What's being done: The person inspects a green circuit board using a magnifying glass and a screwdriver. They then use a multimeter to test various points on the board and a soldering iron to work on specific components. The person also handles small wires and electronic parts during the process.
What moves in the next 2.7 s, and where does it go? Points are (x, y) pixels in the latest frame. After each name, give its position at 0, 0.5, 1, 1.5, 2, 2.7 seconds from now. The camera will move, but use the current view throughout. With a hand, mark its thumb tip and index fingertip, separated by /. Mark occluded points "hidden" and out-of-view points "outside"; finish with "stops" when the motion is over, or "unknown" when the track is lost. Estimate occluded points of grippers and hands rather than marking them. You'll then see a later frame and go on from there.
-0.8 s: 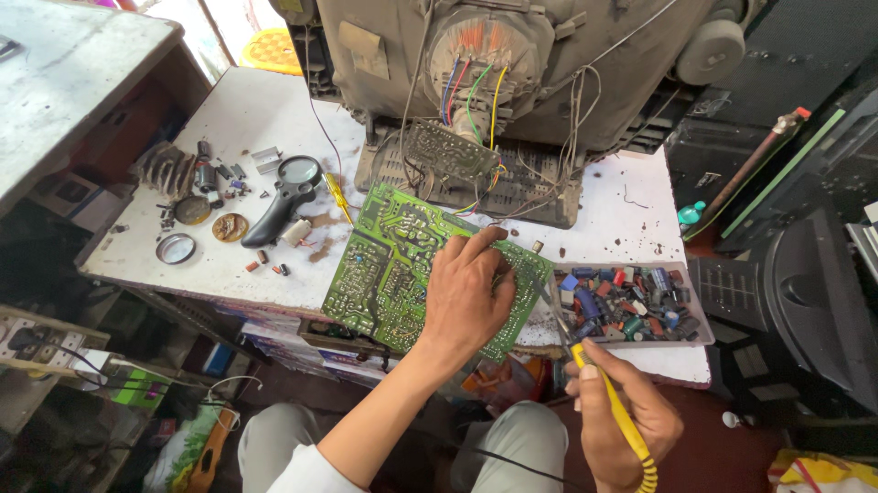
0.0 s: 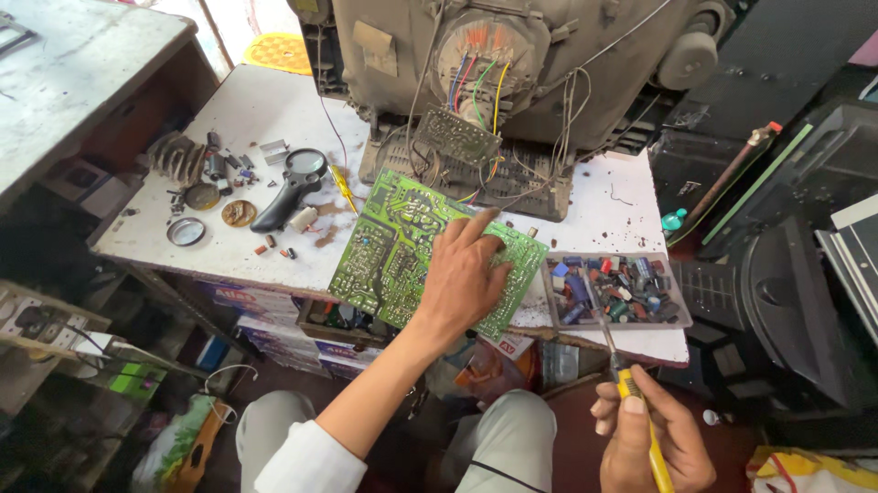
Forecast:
yellow-handled soldering iron: (626, 383) (473, 437) (199, 325) (109, 200) (131, 201) (128, 205)
left hand: (504, 265)/(497, 246) (379, 442)/(381, 426) (204, 364)/(207, 346) (91, 230)/(102, 224) (121, 229)/(116, 214) (319, 359)/(312, 345)
right hand: (634, 400)/(636, 376) (465, 453)/(473, 435) (320, 408)/(337, 367) (414, 319)/(429, 299) (402, 310)/(422, 296) (402, 302)/(408, 294)

